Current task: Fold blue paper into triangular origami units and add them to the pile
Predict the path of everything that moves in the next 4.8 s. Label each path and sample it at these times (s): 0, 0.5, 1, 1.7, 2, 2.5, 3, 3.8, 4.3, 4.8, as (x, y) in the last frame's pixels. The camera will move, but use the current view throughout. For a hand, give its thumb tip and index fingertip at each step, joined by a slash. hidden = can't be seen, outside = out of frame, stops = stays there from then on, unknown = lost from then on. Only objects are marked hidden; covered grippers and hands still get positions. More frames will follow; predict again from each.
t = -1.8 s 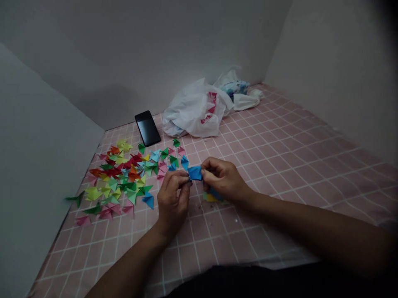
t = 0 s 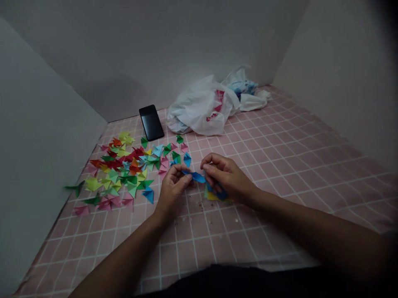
blue origami paper: (198, 177) (198, 182) (198, 186) (199, 187) (199, 187) (200, 185) (200, 185) (197, 182) stops
left hand: (192, 175)/(188, 171) (194, 177)/(190, 171) (197, 176)/(193, 174) (196, 175)/(192, 176) (197, 176)/(193, 176) (196, 174)/(195, 175) (198, 177)/(191, 173) (194, 177)/(193, 180) stops
right hand: (200, 168)/(202, 171) (195, 176)/(199, 177) (196, 183)/(199, 178) (195, 180)/(199, 178) (193, 181)/(199, 181) (195, 180)/(201, 181) stops

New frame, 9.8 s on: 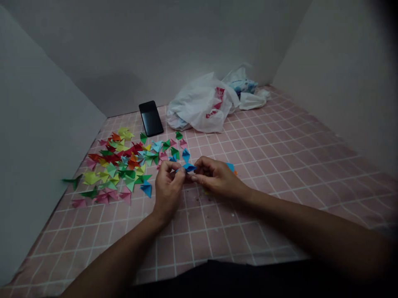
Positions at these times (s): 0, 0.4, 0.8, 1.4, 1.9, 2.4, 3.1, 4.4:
blue origami paper: (189, 168) (191, 171) (194, 172) (195, 173) (195, 174) stops
left hand: (186, 167)/(179, 169) (196, 175)/(186, 168) (197, 174)/(192, 169) (195, 171)/(192, 167) (195, 172)/(191, 169) (196, 170)/(191, 170) (194, 172)/(190, 169) (197, 170)/(190, 171)
right hand: (190, 176)/(197, 175) (192, 174)/(196, 168) (192, 171)/(195, 167) (195, 172)/(197, 166) stops

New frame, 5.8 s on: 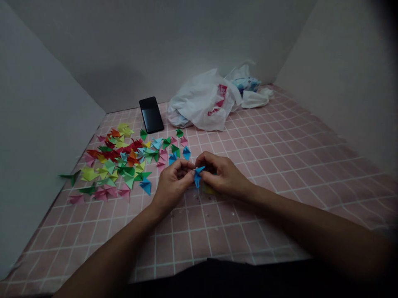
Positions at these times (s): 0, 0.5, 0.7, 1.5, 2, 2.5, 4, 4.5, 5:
blue origami paper: (198, 176) (198, 172) (199, 174) (199, 176) (197, 176) (195, 177) (193, 168) (193, 169) (193, 173)
left hand: (197, 172)/(194, 169) (197, 176)/(198, 169) (197, 175)/(197, 169) (195, 177)/(195, 171) (193, 179)/(196, 173) (194, 182)/(196, 177) (186, 161)/(193, 166) (199, 168)/(195, 167) (200, 170)/(191, 171)
right hand: (203, 174)/(198, 171) (202, 171)/(201, 172) (202, 170)/(201, 171) (201, 174)/(201, 175) (201, 176)/(200, 178) (201, 178)/(201, 180) (197, 169)/(199, 168) stops

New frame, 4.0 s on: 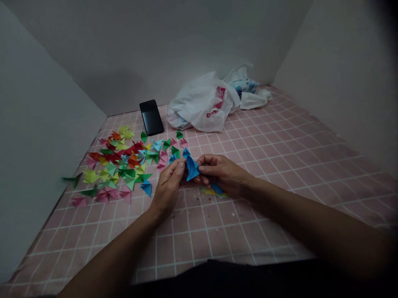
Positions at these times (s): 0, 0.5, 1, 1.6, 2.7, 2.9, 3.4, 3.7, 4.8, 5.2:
blue origami paper: (192, 169) (193, 170) (193, 174) (194, 174) (193, 177) (194, 179) (197, 178) (199, 180) (198, 180) (199, 183)
left hand: (186, 163)/(193, 167) (198, 169)/(195, 168) (199, 171)/(191, 172) (197, 167)/(192, 175) (194, 171)/(192, 171) (196, 175)/(194, 175) (197, 174)/(197, 174) (198, 180)/(197, 171) (196, 179)/(197, 171) (199, 176)/(199, 174)
right hand: (197, 170)/(198, 169) (197, 171)/(198, 170) (196, 173)/(198, 171) (198, 173)/(198, 170) (195, 170)/(197, 170) (196, 174)/(196, 171) (203, 174)/(196, 172) (205, 175)/(195, 176) (202, 176)/(199, 179) (202, 174)/(200, 178)

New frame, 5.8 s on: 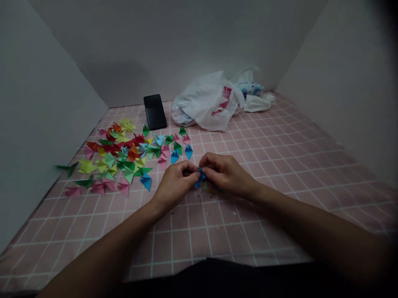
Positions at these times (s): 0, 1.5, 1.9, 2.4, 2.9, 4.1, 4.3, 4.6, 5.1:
blue origami paper: (200, 178) (204, 174) (199, 170) (197, 170) (197, 170) (202, 174) stops
left hand: (202, 174)/(200, 176) (199, 171)/(198, 174) (195, 167)/(193, 169) (194, 166)/(193, 169) (194, 165)/(193, 168) (198, 166)/(197, 169) stops
right hand: (204, 171)/(202, 173) (204, 161)/(207, 170) (200, 166)/(204, 168) (198, 167)/(202, 168) (198, 165)/(203, 169) (200, 173)/(203, 166) (202, 175)/(203, 166) (204, 176)/(204, 168) (199, 175)/(203, 169)

